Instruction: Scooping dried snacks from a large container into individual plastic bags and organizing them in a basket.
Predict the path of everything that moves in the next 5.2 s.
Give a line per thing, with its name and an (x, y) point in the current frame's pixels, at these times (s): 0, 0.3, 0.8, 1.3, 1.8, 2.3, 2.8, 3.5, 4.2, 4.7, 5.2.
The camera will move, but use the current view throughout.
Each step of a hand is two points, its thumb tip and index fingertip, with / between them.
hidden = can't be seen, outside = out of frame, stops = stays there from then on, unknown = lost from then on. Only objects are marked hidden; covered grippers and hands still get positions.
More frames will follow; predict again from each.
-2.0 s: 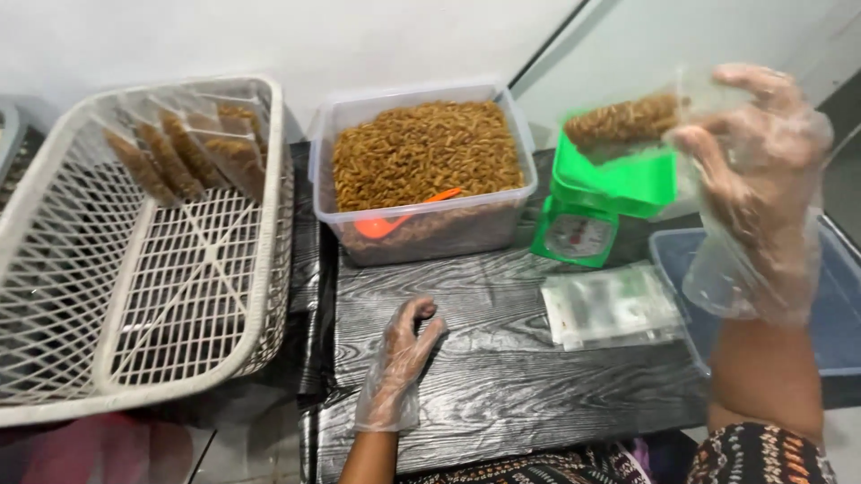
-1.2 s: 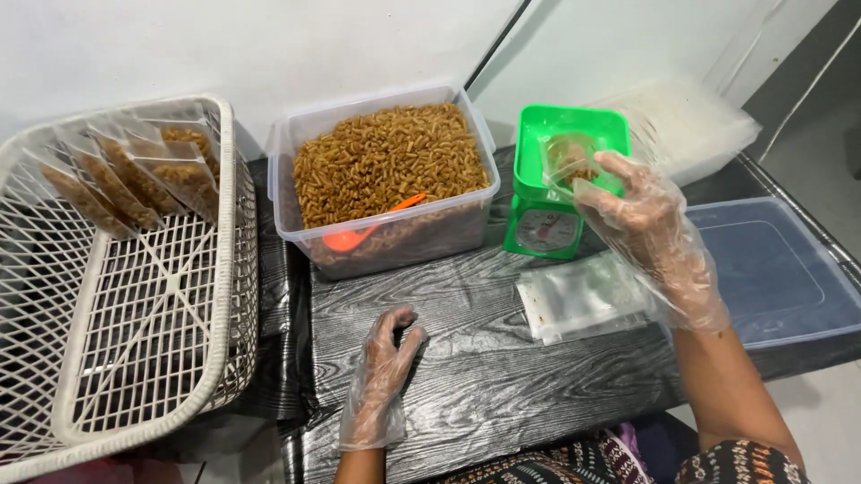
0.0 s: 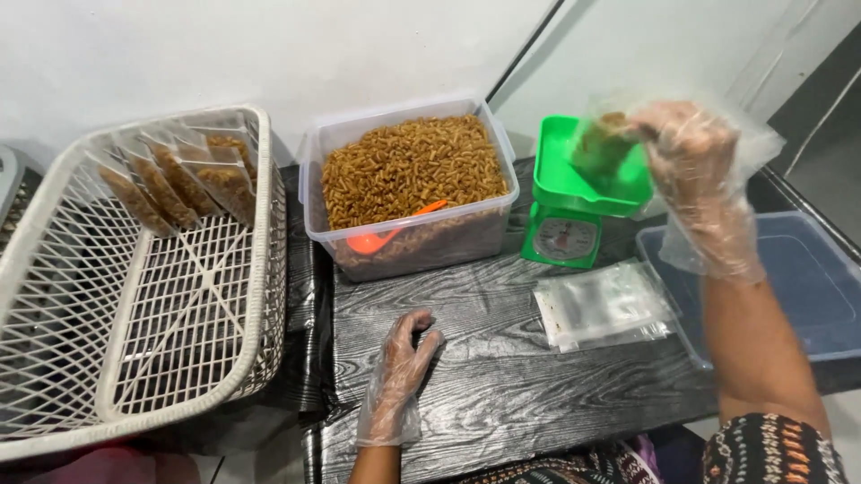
filled clear snack bag: (604, 142) (603, 130) (458, 308) (445, 297) (440, 298) (435, 302) (443, 298) (437, 299) (440, 298) (432, 311) (438, 317)
left hand: (435, 332)/(429, 314) (436, 335)/(430, 314) (442, 340)/(431, 311) (412, 320)/(399, 314) (402, 314)/(399, 312) (395, 312)/(401, 318) (396, 318)/(398, 323) (406, 316)/(404, 316) (419, 320)/(413, 313) (453, 346)/(422, 297) (460, 334)/(437, 293)
right hand: (622, 120)/(641, 120) (687, 103)/(669, 112) (479, 276)/(481, 274) (481, 283)/(486, 285) (483, 283)/(486, 290) (479, 289)/(481, 294) (483, 277)/(487, 284) (473, 281)/(481, 284) (469, 284)/(473, 287) (457, 303)/(450, 271) (457, 314)/(454, 302)

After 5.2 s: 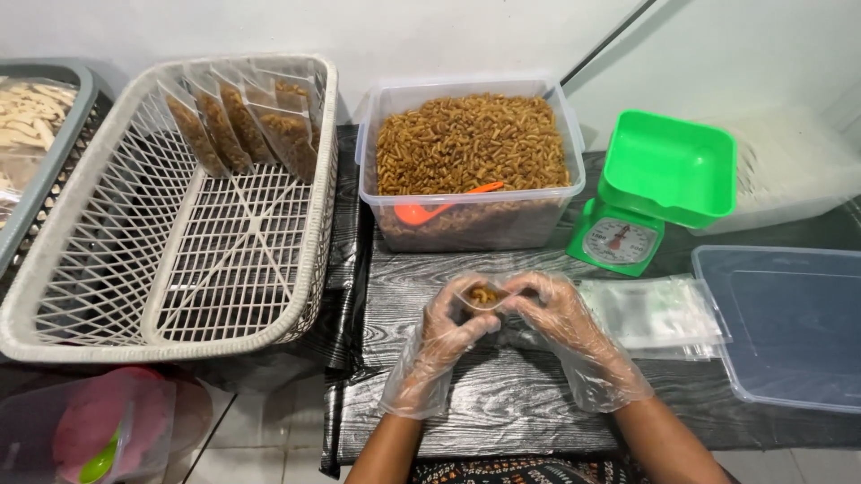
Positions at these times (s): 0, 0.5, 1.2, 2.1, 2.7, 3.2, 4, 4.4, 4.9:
filled clear snack bag: (483, 298) (485, 302) (489, 307) (486, 309) (488, 309) (490, 310) (488, 306) (486, 308) (459, 321)
left hand: (503, 319)/(485, 274) (497, 299)/(487, 277) (476, 293)/(483, 289) (468, 289)/(471, 290) (477, 291)/(476, 293) (485, 296)/(481, 293) (492, 306)/(477, 285) (517, 334)/(498, 301) (481, 353)/(467, 308)
right hand: (501, 298)/(499, 286) (512, 290)/(508, 287) (506, 289)/(504, 284) (506, 290)/(505, 287) (505, 290)/(505, 289) (499, 295)/(499, 290) (497, 301)/(500, 290) (497, 307)/(491, 291) (478, 308)/(465, 297)

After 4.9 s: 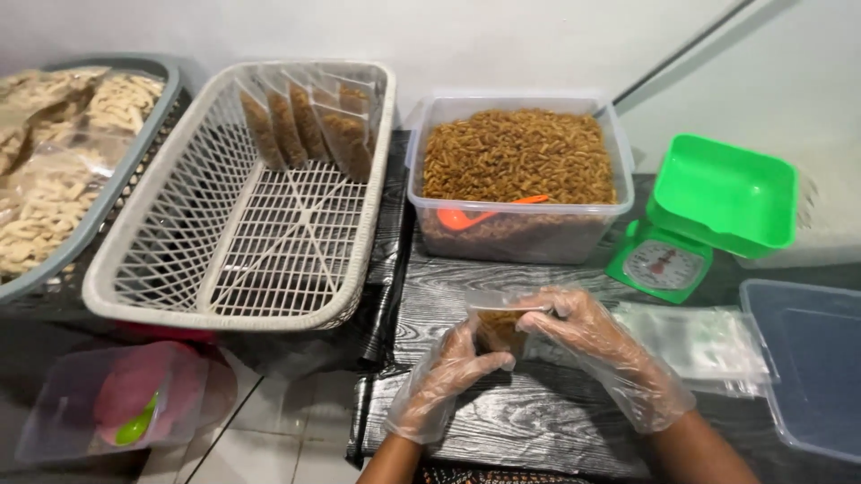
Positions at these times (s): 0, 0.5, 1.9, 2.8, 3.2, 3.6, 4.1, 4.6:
filled clear snack bag: (502, 328) (255, 145) (313, 127) (323, 139) stops
clear plastic bag: (689, 343) (689, 343) (689, 343) (689, 343) (688, 346) (682, 347) (609, 335) (510, 307)
left hand: (525, 362)/(512, 316) (254, 213)/(271, 132) (348, 164)/(303, 131) (559, 325)/(567, 275) (660, 387)/(653, 311) (665, 379)/(663, 311) (611, 365)/(589, 296) (570, 359)/(551, 265)
right hand: (522, 318)/(509, 306) (288, 103)/(319, 131) (323, 135)/(327, 111) (666, 313)/(650, 288) (659, 380)/(667, 339) (662, 381)/(664, 342) (701, 343)/(699, 320) (579, 312)/(575, 279)

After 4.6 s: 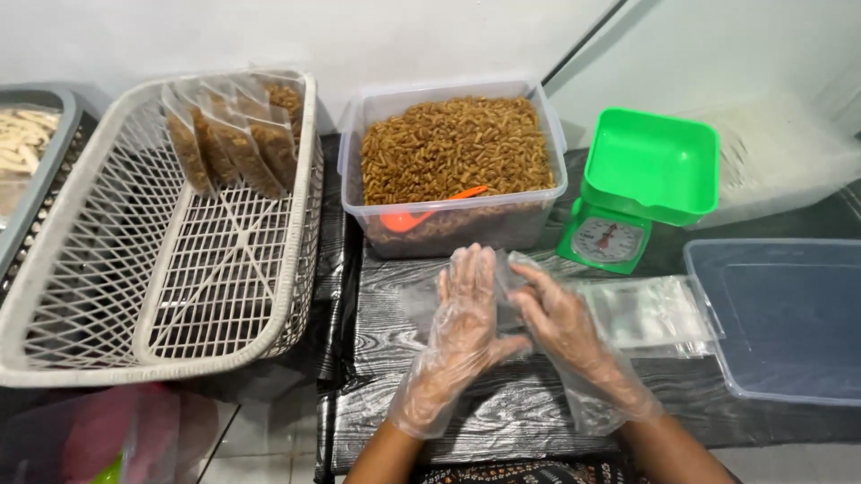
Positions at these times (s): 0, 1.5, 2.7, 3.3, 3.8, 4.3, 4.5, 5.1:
clear plastic bag: (464, 298) (459, 309) (369, 257) (377, 253) (366, 237) (375, 238) (376, 229) (368, 221)
orange plastic scoop: (420, 215) (420, 215) (418, 217) (413, 186) (391, 196) (423, 185) (425, 151) (383, 164)
left hand: (520, 345)/(488, 255) (516, 344)/(497, 280) (415, 251)/(365, 223) (419, 246)/(366, 218) (405, 227)/(354, 198) (408, 223)/(358, 195) (407, 216)/(359, 192) (411, 207)/(364, 194)
right hand: (522, 298)/(515, 265) (501, 320)/(495, 288) (439, 204)/(445, 196) (425, 177)/(432, 172) (409, 199)/(405, 194) (437, 168)/(432, 161) (442, 123)/(439, 116) (389, 169)/(378, 171)

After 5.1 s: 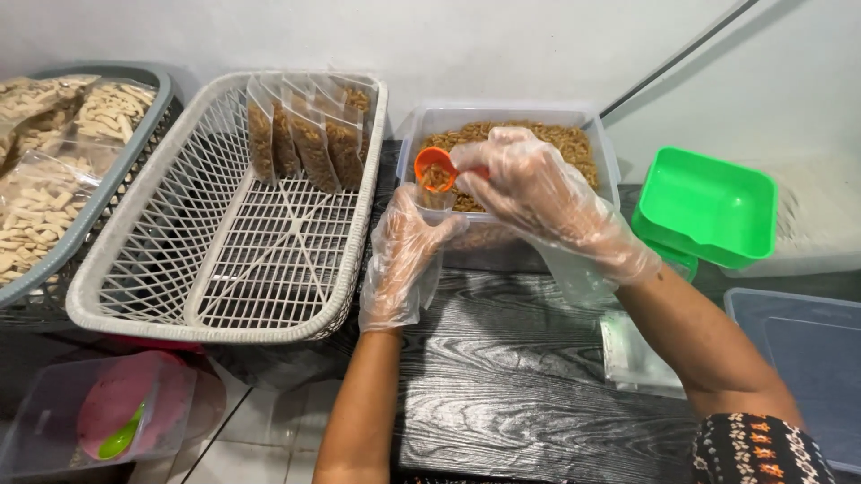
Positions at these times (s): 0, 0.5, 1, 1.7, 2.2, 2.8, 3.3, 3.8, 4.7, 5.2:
clear plastic bag: (435, 219) (442, 213) (441, 216) (447, 203) (448, 205) (448, 201) (453, 210) stops
orange plastic scoop: (448, 169) (458, 163) (480, 149) (485, 215) (506, 154) (469, 143) (489, 201) (499, 203) (476, 147) (467, 184)
left hand: (475, 212)/(428, 194) (485, 213)/(441, 184) (482, 204)/(436, 182) (480, 207)/(434, 185) (481, 209)/(433, 181) (488, 204)/(441, 180) (484, 212)/(440, 182) (492, 220)/(442, 187) (489, 210)/(441, 183) (485, 216)/(439, 188)
right hand: (469, 172)/(459, 172) (476, 180)/(463, 176) (498, 155)/(491, 152) (492, 192)/(488, 189) (538, 118)/(542, 120) (487, 142)/(483, 137) (497, 195)/(491, 192) (517, 169)/(517, 168) (493, 136)/(485, 134) (473, 180)/(468, 185)

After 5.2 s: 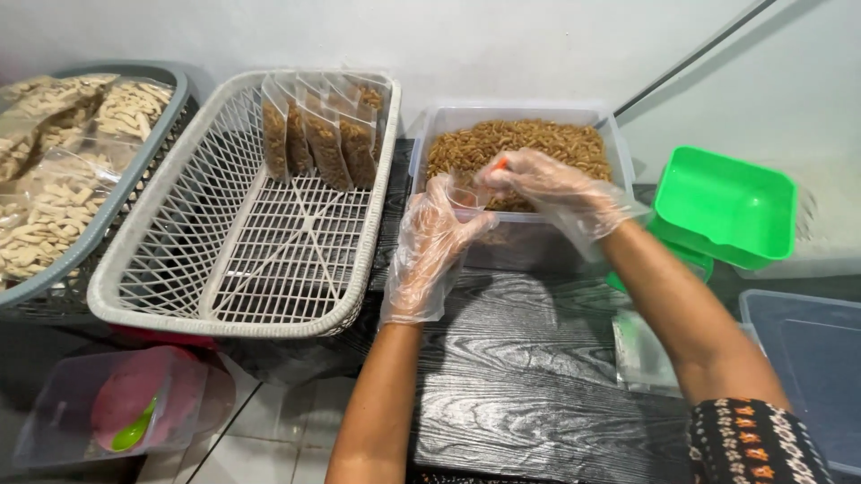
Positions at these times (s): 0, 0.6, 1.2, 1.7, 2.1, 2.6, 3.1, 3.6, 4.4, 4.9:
orange plastic scoop: (482, 186) (553, 181) (498, 150) (488, 136) (479, 183) (544, 188) (552, 188) (498, 149) (475, 172) (508, 196)
left hand: (500, 217)/(453, 189) (483, 185)/(449, 184) (499, 218)/(458, 186) (503, 219)/(457, 185) (500, 214)/(452, 184) (494, 197)/(450, 183) (502, 207)/(451, 181) (499, 217)/(458, 189) stops
right hand: (488, 182)/(482, 186) (571, 129)/(571, 143) (528, 103)/(519, 117) (505, 124)/(495, 123) (480, 176)/(473, 185) (566, 145)/(561, 158) (569, 130)/(571, 150) (539, 105)/(528, 119) (461, 171)/(454, 171) (522, 167)/(518, 176)

